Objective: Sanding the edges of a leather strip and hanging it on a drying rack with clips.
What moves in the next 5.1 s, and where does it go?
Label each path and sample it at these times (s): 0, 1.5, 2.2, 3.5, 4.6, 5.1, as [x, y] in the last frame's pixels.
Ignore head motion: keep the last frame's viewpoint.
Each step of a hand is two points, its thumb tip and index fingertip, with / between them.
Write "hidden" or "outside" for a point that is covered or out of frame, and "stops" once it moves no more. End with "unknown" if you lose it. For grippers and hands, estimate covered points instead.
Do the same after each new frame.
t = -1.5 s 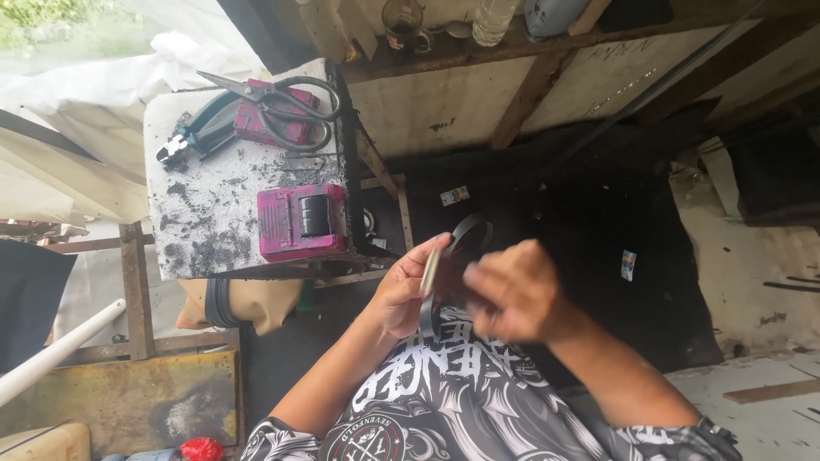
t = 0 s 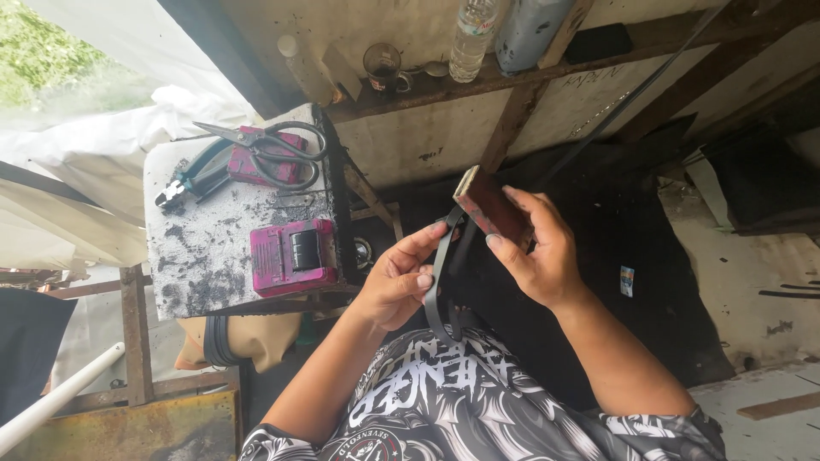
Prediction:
black leather strip: [439, 262] [430, 271] [442, 243] [418, 279] [422, 284] [427, 258]
brown sanding block: [492, 209] [473, 226] [444, 287] [458, 238] [459, 245] [435, 302]
left hand: [432, 283]/[444, 234] [428, 282]/[437, 239] [421, 288]/[435, 249] [412, 292]/[424, 240] [417, 298]/[429, 248] [417, 286]/[423, 253]
right hand: [491, 240]/[506, 193] [470, 260]/[488, 217] [461, 295]/[462, 257] [455, 275]/[462, 236] [460, 282]/[463, 241] [449, 315]/[445, 276]

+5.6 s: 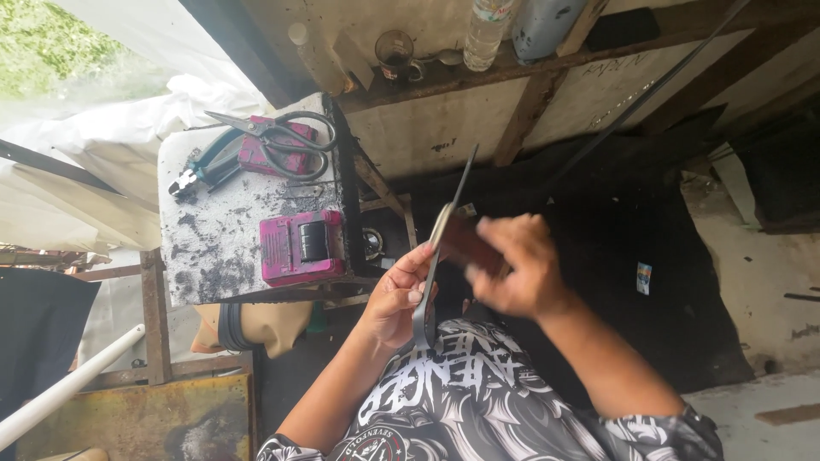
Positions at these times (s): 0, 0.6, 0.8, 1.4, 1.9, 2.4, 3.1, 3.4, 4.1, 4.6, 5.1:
black leather strip: [429, 279] [423, 292] [435, 255] [431, 309] [427, 291] [433, 257] [421, 300] [426, 312] [358, 328] [351, 337] [264, 354]
brown sanding block: [468, 243] [459, 261] [443, 301] [457, 281] [476, 234] [440, 307] [468, 244] [492, 175] [230, 210] [242, 228] [242, 228]
left hand: [421, 297]/[436, 248] [423, 294]/[434, 250] [419, 296]/[432, 250] [422, 291]/[434, 263] [419, 304]/[434, 254] [416, 289]/[429, 259] [418, 303]/[436, 259] [415, 329]/[433, 282] [360, 358]/[354, 324] [300, 322]/[304, 311] [44, 375]/[40, 381]
right hand: [467, 283]/[470, 244] [472, 283]/[472, 244] [462, 308]/[457, 273] [469, 303]/[464, 262] [474, 275]/[475, 233] [457, 315]/[449, 277] [468, 281]/[467, 244] [485, 203]/[498, 165] [242, 227]/[250, 226] [390, 369]/[392, 374] [477, 357]/[481, 361]

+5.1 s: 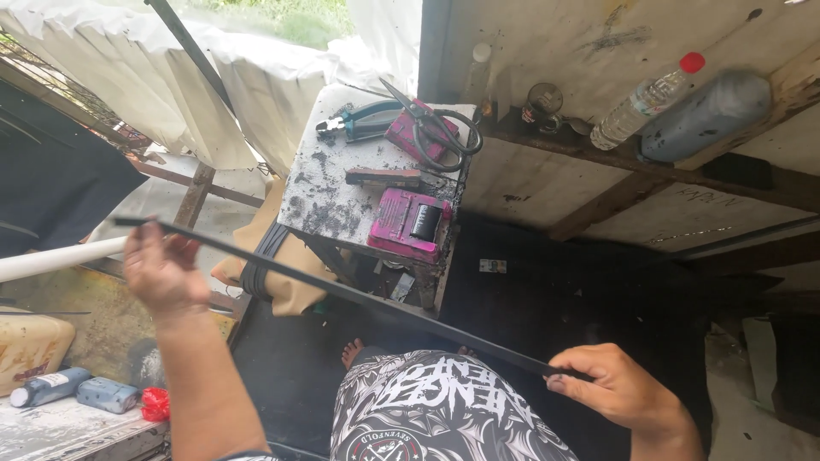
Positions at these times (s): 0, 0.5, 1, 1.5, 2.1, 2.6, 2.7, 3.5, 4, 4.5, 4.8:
black leather strip: [352, 295] [454, 390] [444, 389] [473, 357] [403, 248] [328, 184] [322, 172] [441, 192] [413, 191] [387, 196] [383, 200]
brown sanding block: [383, 179] [383, 179] [358, 150] stops
left hand: [152, 224]/[144, 228] [294, 224]/[274, 197] [339, 138]/[333, 115] [449, 365]/[448, 353] [248, 234]/[267, 213] [166, 134]/[175, 107] [178, 128]/[180, 95] [412, 187]/[414, 181] [380, 177]/[384, 175] [355, 178]/[357, 180] [350, 182]/[351, 185]
right hand: [548, 383]/[546, 389] [483, 411]/[488, 411] [480, 419]/[474, 421] [488, 371]/[489, 375] [588, 269]/[571, 246] [516, 247]/[508, 227] [500, 233]/[503, 220] [497, 215]/[491, 195] [454, 213]/[447, 206] [424, 213]/[417, 212] [423, 215]/[418, 216]

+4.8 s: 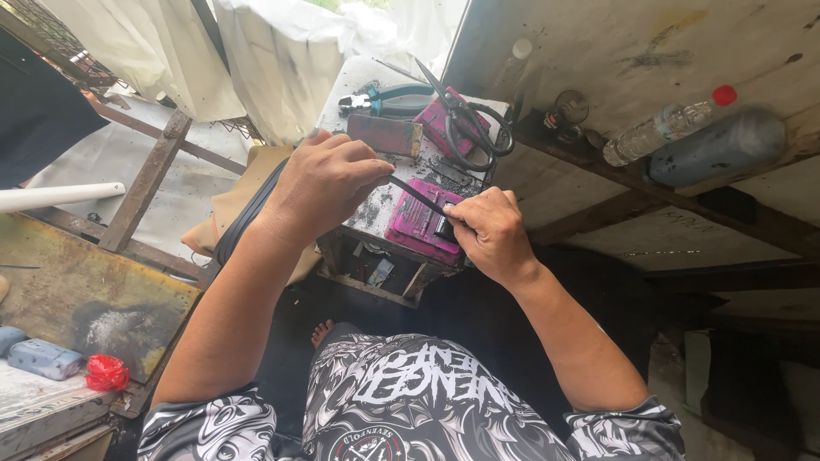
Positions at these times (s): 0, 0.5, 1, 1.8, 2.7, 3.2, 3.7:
black leather strip: [414, 193] [412, 196] [421, 209] [441, 213] [482, 231] [507, 242] [529, 256]
left hand: [383, 170]/[384, 174] [377, 175]/[379, 178] [411, 204]/[416, 197] [429, 209]/[433, 210] stops
right hand: [451, 214]/[447, 215] [452, 216]/[447, 216] [460, 221]/[453, 224] [466, 224]/[460, 227] [532, 248]/[532, 254] [587, 276]/[587, 279] [646, 311]/[641, 307]

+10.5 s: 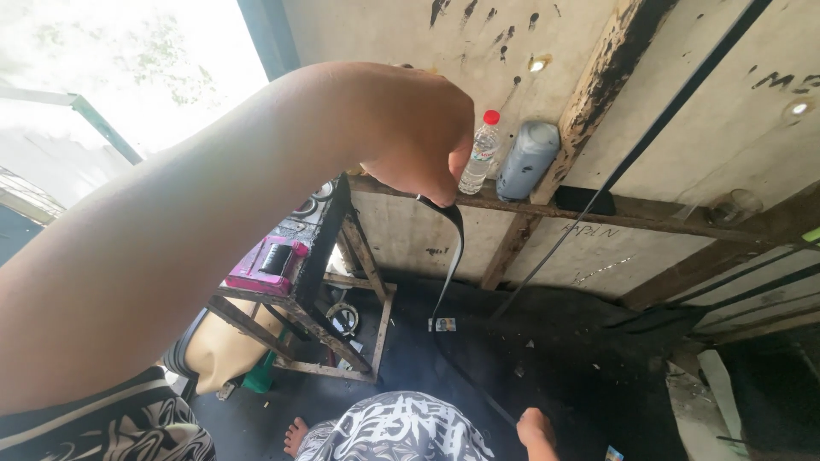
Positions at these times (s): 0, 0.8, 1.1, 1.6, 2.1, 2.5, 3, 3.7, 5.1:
black leather strip: [442, 295] [473, 313] [481, 337] [557, 337] [611, 342] [644, 318] [759, 363] outside outside
left hand: [451, 190]/[447, 183] [521, 276]/[521, 236] [523, 280]/[523, 232] [567, 271]/[555, 243] [651, 255]/[650, 226] [571, 168]/[597, 178] [557, 163]/[595, 138] outside outside
right hand: [522, 451]/[519, 451] [531, 287]/[522, 282] [528, 278]/[512, 270] [563, 287]/[557, 271] [606, 275]/[613, 258] [700, 255]/[723, 234] outside outside outside

